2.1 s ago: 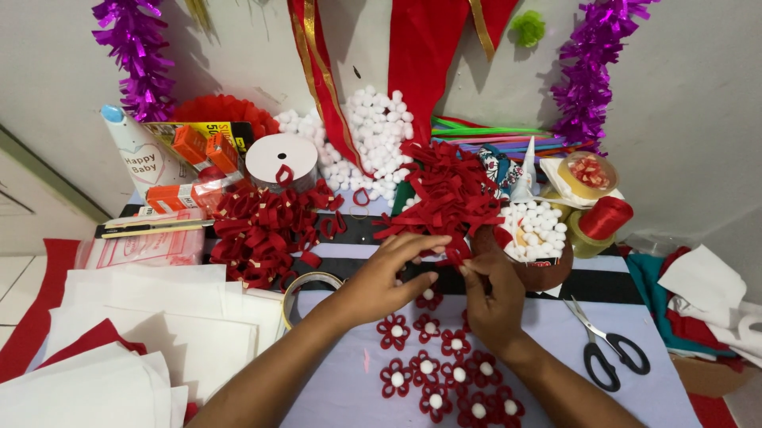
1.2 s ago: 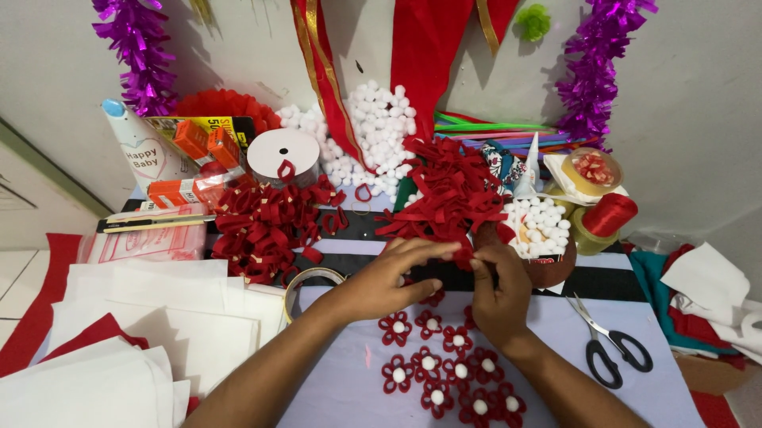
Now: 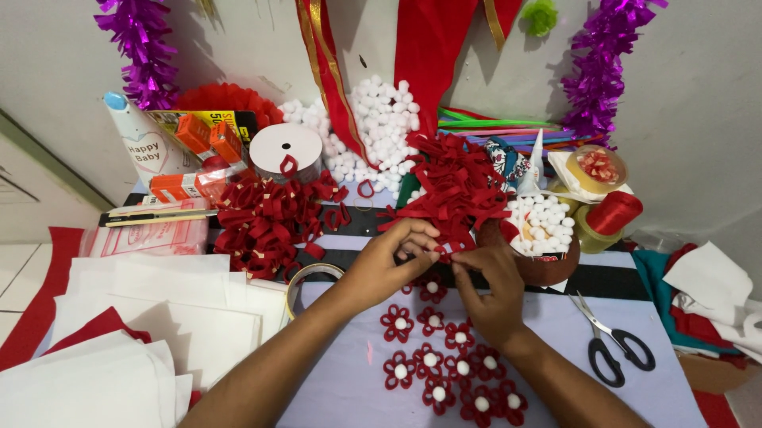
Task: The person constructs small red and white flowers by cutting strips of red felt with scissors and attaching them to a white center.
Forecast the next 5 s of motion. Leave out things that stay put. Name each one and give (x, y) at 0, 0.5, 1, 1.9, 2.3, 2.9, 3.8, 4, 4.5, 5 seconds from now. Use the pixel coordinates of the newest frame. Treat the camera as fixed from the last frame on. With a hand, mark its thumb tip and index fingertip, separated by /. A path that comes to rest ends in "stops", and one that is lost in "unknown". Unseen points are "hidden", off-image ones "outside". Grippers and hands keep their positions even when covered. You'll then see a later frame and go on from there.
black-handled scissors: (608, 336) (608, 336) (608, 336) (608, 336) (608, 336) (608, 336) (608, 336) (608, 336) (608, 336) (628, 353)
yellow tape roll: (317, 291) (317, 291) (317, 291) (317, 291) (317, 291) (317, 291) (317, 291) (317, 291) (317, 291) (367, 311)
red felt strip: (446, 252) (451, 249) (436, 256) (439, 260) (446, 248) (461, 260) stops
left hand: (434, 258)/(435, 233) (431, 258)/(429, 242) (432, 262)/(432, 248) (435, 274)/(436, 256) (428, 263)/(431, 248) (418, 263)/(422, 252) (416, 263)/(420, 250) (415, 260)/(419, 248) (401, 243)/(405, 229) (375, 294)/(378, 253)
right hand: (455, 262)/(451, 255) (494, 240)/(489, 234) (438, 272)/(437, 243) (442, 268)/(443, 262) (466, 252)/(466, 248) (464, 280)/(467, 284) (465, 294)/(458, 286) (465, 293)/(460, 287) (536, 308)/(538, 315) (620, 370)/(648, 361)

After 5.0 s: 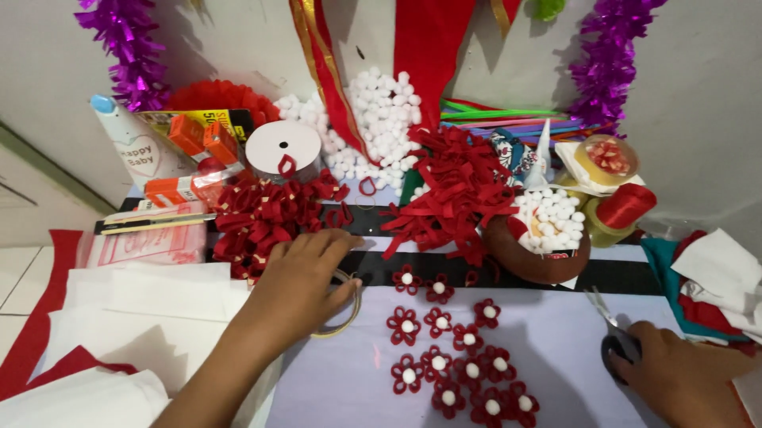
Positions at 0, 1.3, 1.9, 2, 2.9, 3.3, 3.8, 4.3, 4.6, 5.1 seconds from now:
black-handled scissors: (614, 336) (658, 317) (526, 277) (523, 278) (515, 273) (516, 269) (511, 264) (501, 256) (507, 246) (510, 241)
yellow tape roll: (330, 303) (442, 252) (430, 261) (431, 265) (432, 269) (431, 268) (429, 264) (426, 256) (427, 250) (419, 247)
left hand: (356, 284)/(358, 243) (441, 285)/(443, 214) (426, 286)/(434, 224) (427, 290)/(436, 228) (430, 295)/(441, 233) (431, 295)/(440, 232) (430, 293)/(436, 230) (428, 284)/(433, 223) (428, 281)/(431, 219) (417, 272)/(422, 217)
right hand: (608, 353)/(636, 344) (647, 353)/(661, 315) (506, 308)/(491, 270) (504, 306)/(485, 269) (504, 294)/(481, 277) (500, 291)/(482, 274) (497, 286)/(486, 271) (490, 277)/(484, 260) (485, 274)/(479, 252) (478, 274)/(476, 249)

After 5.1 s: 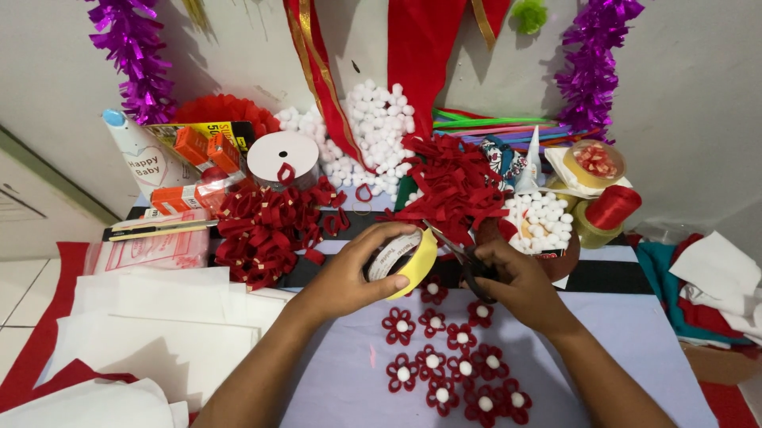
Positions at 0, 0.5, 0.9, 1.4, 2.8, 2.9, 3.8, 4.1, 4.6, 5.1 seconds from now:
black-handled scissors: (464, 259) (485, 233) (482, 232) (483, 233) (455, 282) (455, 283) (557, 207) (511, 200) (417, 178) (492, 119)
yellow tape roll: (401, 262) (382, 253) (355, 260) (338, 229) (312, 300) stops
small piece of yellow tape: hidden (469, 194) (466, 194) (467, 195) (411, 261) (410, 262) (391, 215) (396, 228) (353, 206) (360, 209)
left hand: (406, 285)/(411, 231) (398, 285)/(396, 220) (360, 240)/(371, 235) (346, 213)/(338, 198) (411, 268)/(413, 253) (410, 268)/(408, 258) (386, 241)/(386, 217) (388, 251)/(392, 227) (351, 227)/(350, 210) (356, 230)/(355, 212)
right hand: (469, 286)/(466, 262) (485, 257)/(484, 244) (482, 256)/(481, 248) (485, 256)/(483, 249) (460, 304)/(464, 275) (458, 306)/(463, 275) (528, 222)/(528, 205) (474, 223)/(480, 199) (401, 200)/(414, 177) (465, 121)/(480, 118)

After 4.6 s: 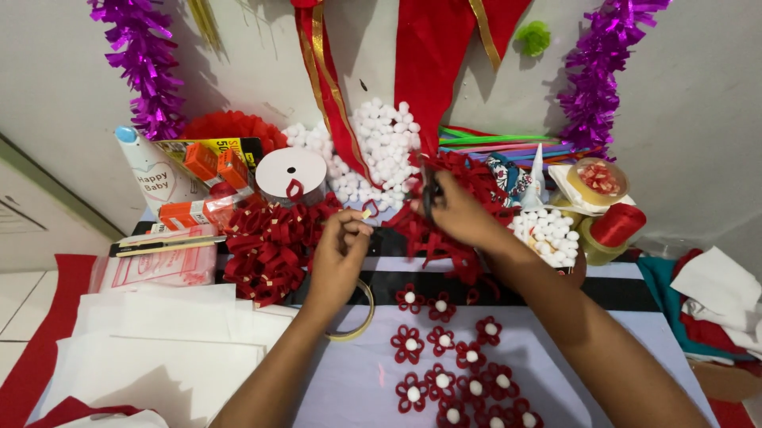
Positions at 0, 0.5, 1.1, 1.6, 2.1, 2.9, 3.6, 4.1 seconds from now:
black-handled scissors: (426, 188) (501, 131) (448, 229) (475, 141) (492, 164) (468, 183) (572, 99) (493, 267)
small piece of yellow tape: (366, 214) (373, 217) (375, 219) (377, 221) (376, 220) (386, 224) (393, 226) (421, 232)
red felt strip: hidden hidden hidden hidden hidden hidden (525, 157) (418, 276)
pile of red felt strips: (458, 199) (458, 203) (456, 200) (444, 186) (443, 194) (441, 197) (450, 188) (450, 188)
left hand: (363, 235)/(362, 217) (369, 237)/(367, 220) (370, 240)/(369, 222) (373, 242)/(372, 225) (372, 242)/(372, 226) (381, 244)/(381, 227) (387, 246)/(390, 230) (426, 274)/(418, 234)
right hand: (411, 208)/(423, 186) (475, 133)/(489, 130) (437, 245)/(439, 234) (459, 144)/(455, 150) (478, 175)/(466, 180) (456, 196)/(446, 181) (559, 101)/(527, 111) (480, 296)/(458, 272)

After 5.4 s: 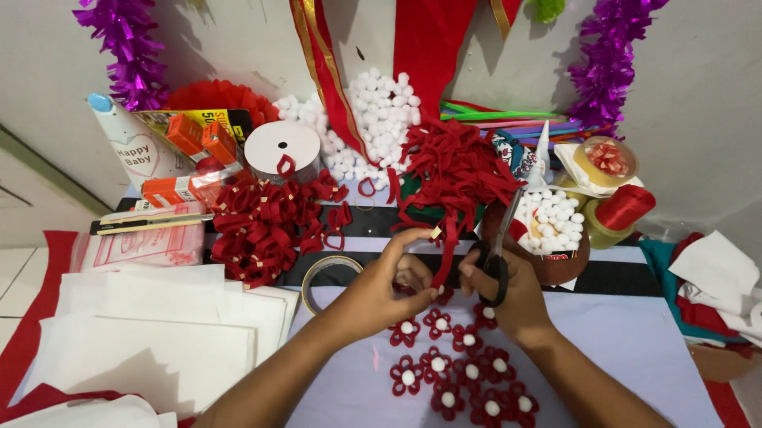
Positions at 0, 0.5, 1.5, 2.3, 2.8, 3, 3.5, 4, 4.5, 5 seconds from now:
black-handled scissors: (497, 252) (501, 298) (495, 306) (493, 304) (487, 300) stops
small piece of yellow tape: (436, 232) (419, 213) (432, 225) (434, 226) (429, 226) (429, 226) (430, 227) stops
left hand: (433, 301)/(431, 235) (418, 303)/(415, 221) (426, 312)/(428, 230) (427, 314)/(430, 231) (428, 283)/(424, 227) (431, 282)/(423, 227) (430, 282)/(424, 230) stops
right hand: (459, 262)/(461, 267) (497, 325)/(497, 324) (502, 335)/(493, 330) (499, 336)/(500, 328) (486, 330)/(490, 324) stops

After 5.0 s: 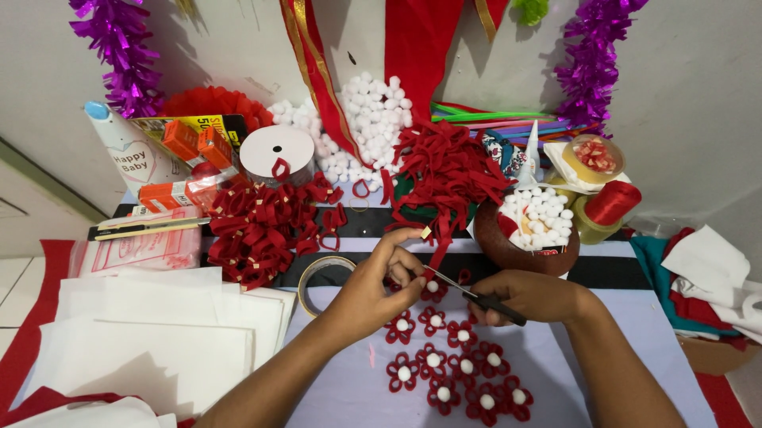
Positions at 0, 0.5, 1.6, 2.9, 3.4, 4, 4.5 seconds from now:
black-handled scissors: (476, 298) (476, 298) (476, 300) (482, 298) (491, 286) (489, 301) (489, 306)
red felt strip: (437, 259) (436, 259) (437, 259) (433, 277) (436, 264) (438, 278) (438, 284)
right hand: (478, 324)/(481, 325) (477, 321)/(483, 323) (478, 325)/(478, 324) (498, 320)/(489, 333) (522, 298)/(498, 332) (521, 311)/(494, 342) (527, 315)/(503, 348)

